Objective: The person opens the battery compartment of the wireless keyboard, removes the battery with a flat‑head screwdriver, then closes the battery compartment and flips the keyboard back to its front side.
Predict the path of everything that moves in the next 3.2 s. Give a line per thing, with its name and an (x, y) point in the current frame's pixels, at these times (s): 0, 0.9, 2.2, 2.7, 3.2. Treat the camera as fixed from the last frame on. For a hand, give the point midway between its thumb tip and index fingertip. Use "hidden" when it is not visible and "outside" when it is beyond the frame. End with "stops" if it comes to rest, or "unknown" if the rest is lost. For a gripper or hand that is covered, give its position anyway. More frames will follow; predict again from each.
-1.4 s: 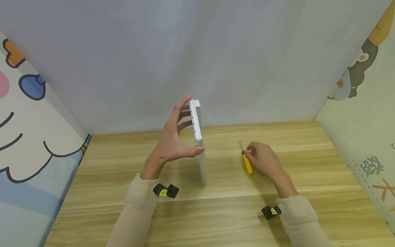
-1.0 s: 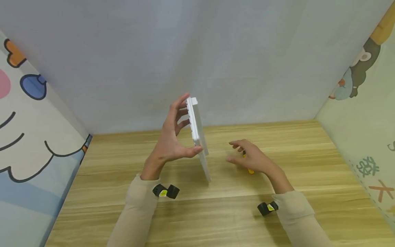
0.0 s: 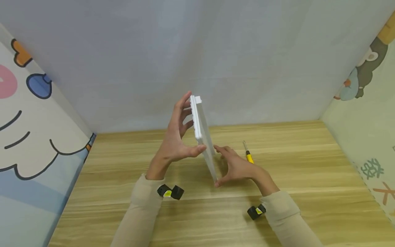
white wireless keyboard: (204, 140) (200, 136) (196, 145) (198, 150) (199, 154)
white battery cover: hidden (217, 138) (226, 138) stops
left hand: (195, 117) (179, 113) (160, 137) (163, 146) (165, 154)
right hand: (210, 162) (220, 157) (228, 151) stops

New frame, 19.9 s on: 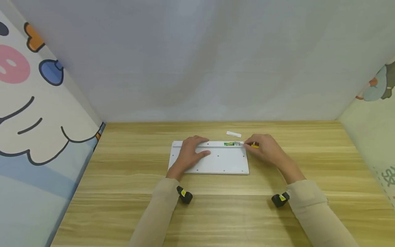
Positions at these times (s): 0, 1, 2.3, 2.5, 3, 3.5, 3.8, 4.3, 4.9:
yellow-handled screwdriver: (254, 146) (255, 145) (270, 142) (270, 142) (272, 150) (270, 152) (270, 153) (266, 152) (255, 155)
right hand: (240, 145) (241, 143) (256, 138) (256, 138) (262, 140) (261, 143) (261, 142) (256, 135) (234, 141)

